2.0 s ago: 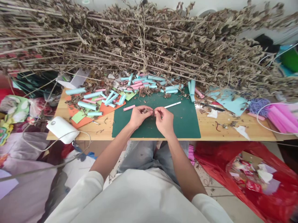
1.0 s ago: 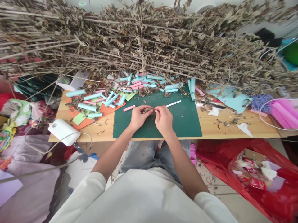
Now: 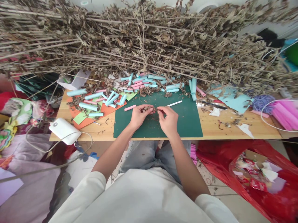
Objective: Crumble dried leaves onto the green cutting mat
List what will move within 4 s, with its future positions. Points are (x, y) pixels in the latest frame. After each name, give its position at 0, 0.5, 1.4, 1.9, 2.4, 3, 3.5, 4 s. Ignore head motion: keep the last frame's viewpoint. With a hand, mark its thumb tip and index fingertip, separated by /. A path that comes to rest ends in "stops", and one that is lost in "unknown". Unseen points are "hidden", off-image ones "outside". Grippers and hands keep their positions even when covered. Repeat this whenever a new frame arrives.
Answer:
right hand: (160, 111)/(156, 110) (157, 110)/(154, 111) (159, 111)/(156, 111) (156, 109)/(153, 109) (156, 110)/(153, 110) (156, 110)/(154, 106) (154, 112)/(153, 106) (156, 109)/(155, 109)

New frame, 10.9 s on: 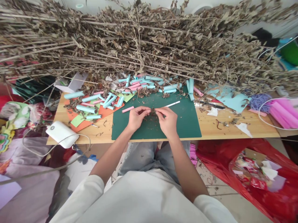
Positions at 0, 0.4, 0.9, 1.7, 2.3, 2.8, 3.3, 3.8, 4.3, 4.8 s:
left hand: (151, 111)/(151, 110) (152, 112)/(151, 109) (150, 110)/(150, 107) (150, 113)/(151, 113) (143, 117)/(146, 115) (147, 113)/(148, 115) (150, 113)/(151, 112) stops
right hand: (157, 111)/(154, 111) (153, 112)/(150, 111) (155, 113)/(151, 109) (156, 111)/(153, 112) (155, 113)/(153, 113) stops

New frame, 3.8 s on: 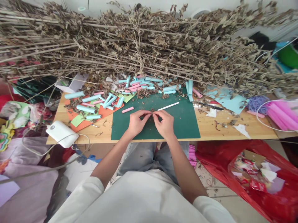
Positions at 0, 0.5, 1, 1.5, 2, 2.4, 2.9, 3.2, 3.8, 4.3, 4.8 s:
sprig of brown dried leaves: (142, 93) (142, 93) (142, 93) (142, 93) (142, 93) (142, 93) (142, 93) (142, 93) (143, 93) (142, 88) (141, 79)
left hand: (150, 114)/(152, 113) (150, 115)/(150, 113) (150, 115)/(150, 112) (150, 114)/(150, 112) (146, 108)/(148, 108) (139, 95)/(137, 95) (138, 91)/(140, 91) (136, 88)/(139, 88) (141, 96)/(145, 92) (139, 88)/(141, 87) (138, 83)/(139, 84)

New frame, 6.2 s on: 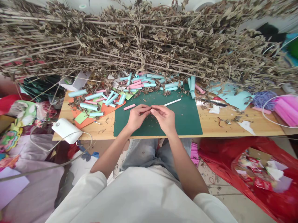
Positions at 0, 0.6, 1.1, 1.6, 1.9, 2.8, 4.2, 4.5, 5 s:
right hand: (152, 111)/(152, 107) (153, 112)/(153, 110) (152, 114)/(152, 110) (155, 111)/(151, 111) (156, 108)/(156, 109) (154, 113)/(152, 113) (156, 110)/(157, 110) (157, 111)/(156, 109) (155, 112)/(153, 111)

